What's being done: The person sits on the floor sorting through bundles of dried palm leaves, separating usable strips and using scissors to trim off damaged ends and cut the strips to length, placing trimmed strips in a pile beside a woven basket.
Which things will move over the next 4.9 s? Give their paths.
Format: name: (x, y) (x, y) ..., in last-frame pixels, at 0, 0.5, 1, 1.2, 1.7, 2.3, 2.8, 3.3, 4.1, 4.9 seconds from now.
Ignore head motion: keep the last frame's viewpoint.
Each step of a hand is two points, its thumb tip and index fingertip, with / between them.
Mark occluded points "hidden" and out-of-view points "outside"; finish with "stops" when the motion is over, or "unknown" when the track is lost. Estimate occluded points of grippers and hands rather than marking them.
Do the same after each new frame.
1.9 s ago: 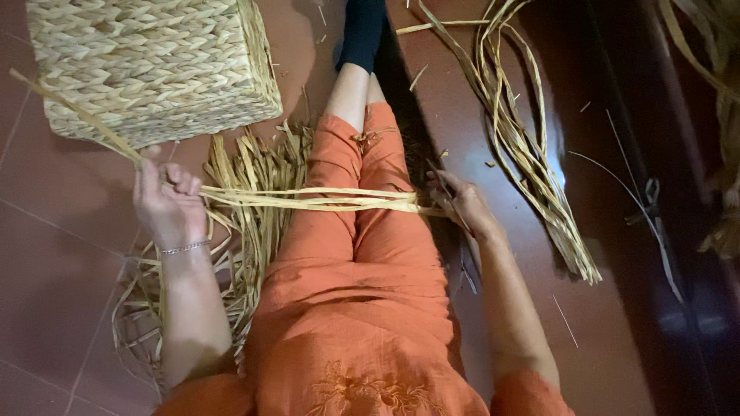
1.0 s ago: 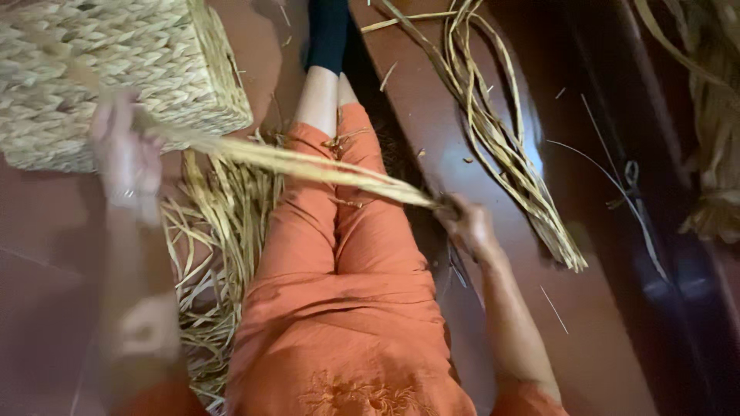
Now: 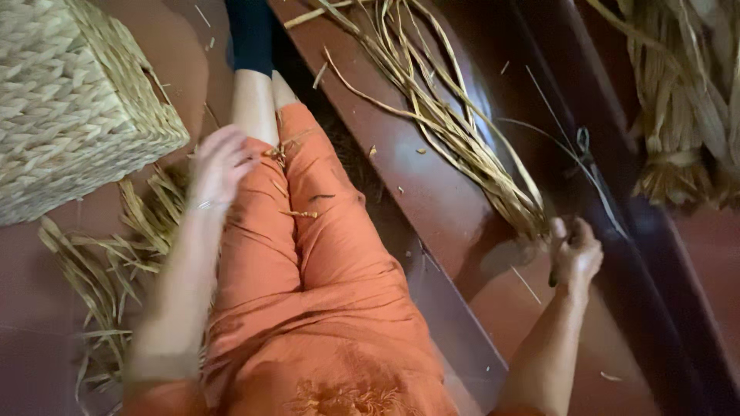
black metal scissors: (560, 245) (486, 211) (350, 188) (347, 187) (349, 184) (369, 188) (381, 198) (401, 188) (368, 209) (396, 199)
bunch of wide-ended dried leaf strips: hidden hidden (180, 242) (182, 241) (163, 239) (264, 245) (282, 248) (290, 198) (288, 233) (287, 233)
left hand: (235, 136)/(236, 125) (150, 228)/(150, 227) (189, 221)/(160, 231) (191, 224)/(174, 237) (160, 226)/(157, 223) (285, 235)/(279, 221) (324, 259)/(305, 213) (316, 184)/(319, 182) (314, 220)/(319, 215) (313, 220)/(305, 201)
right hand: (555, 223)/(568, 221) (476, 201)/(471, 197) (360, 175)/(337, 180) (358, 173)/(333, 178) (356, 170)/(334, 175) (379, 190)/(352, 175) (361, 198)/(364, 188) (402, 176)/(381, 169) (367, 218)/(356, 210) (398, 201)/(376, 192)

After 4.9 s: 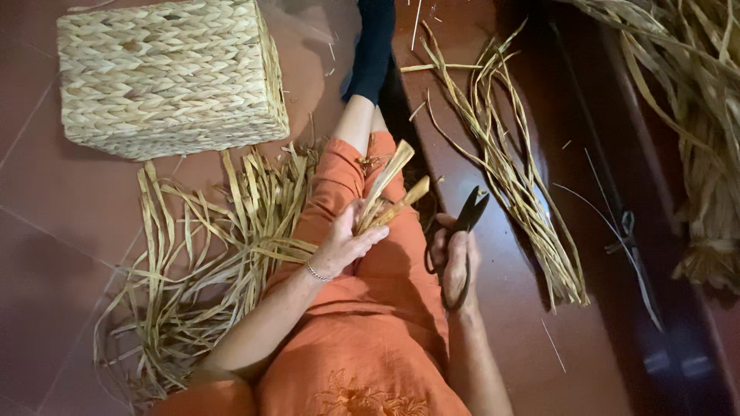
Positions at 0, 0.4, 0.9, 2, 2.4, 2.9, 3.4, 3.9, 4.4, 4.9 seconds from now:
black metal scissors: (460, 231) (423, 235) (469, 222) (440, 222) (439, 227) (437, 230) (465, 218) (441, 225) (452, 225) (457, 214)
bunch of wide-ended dried leaf strips: (356, 233) (366, 235) (361, 235) (353, 225) (350, 225) (351, 227) (355, 231) (370, 238) (379, 234) (387, 218)
left hand: (383, 229)/(379, 212) (388, 234)/(385, 230) (390, 241)/(382, 206) (383, 230)/(384, 224) (377, 232)/(378, 229) (382, 230)/(380, 231) (379, 230)/(380, 227) (393, 234)/(390, 230) (394, 240)/(396, 216) (413, 217)/(418, 210)
right hand: (464, 231)/(443, 222) (401, 228)/(402, 215) (452, 213)/(455, 208) (439, 235)/(422, 241) (444, 242)/(423, 228) (443, 232)/(418, 251) (473, 212)/(444, 215) (420, 221)/(422, 217) (440, 220)/(432, 216) (446, 210)/(432, 197)

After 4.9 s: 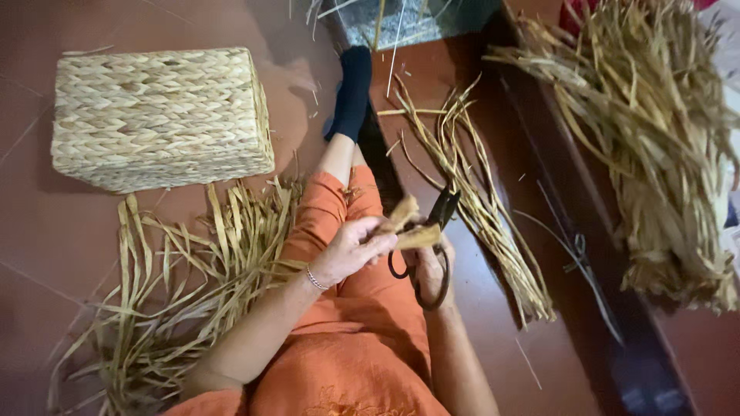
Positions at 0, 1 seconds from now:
black metal scissors: (431, 235) (410, 244)
bunch of wide-ended dried leaf strips: (370, 240) (351, 236)
right hand: (422, 231)/(409, 221) (409, 251)/(394, 241)

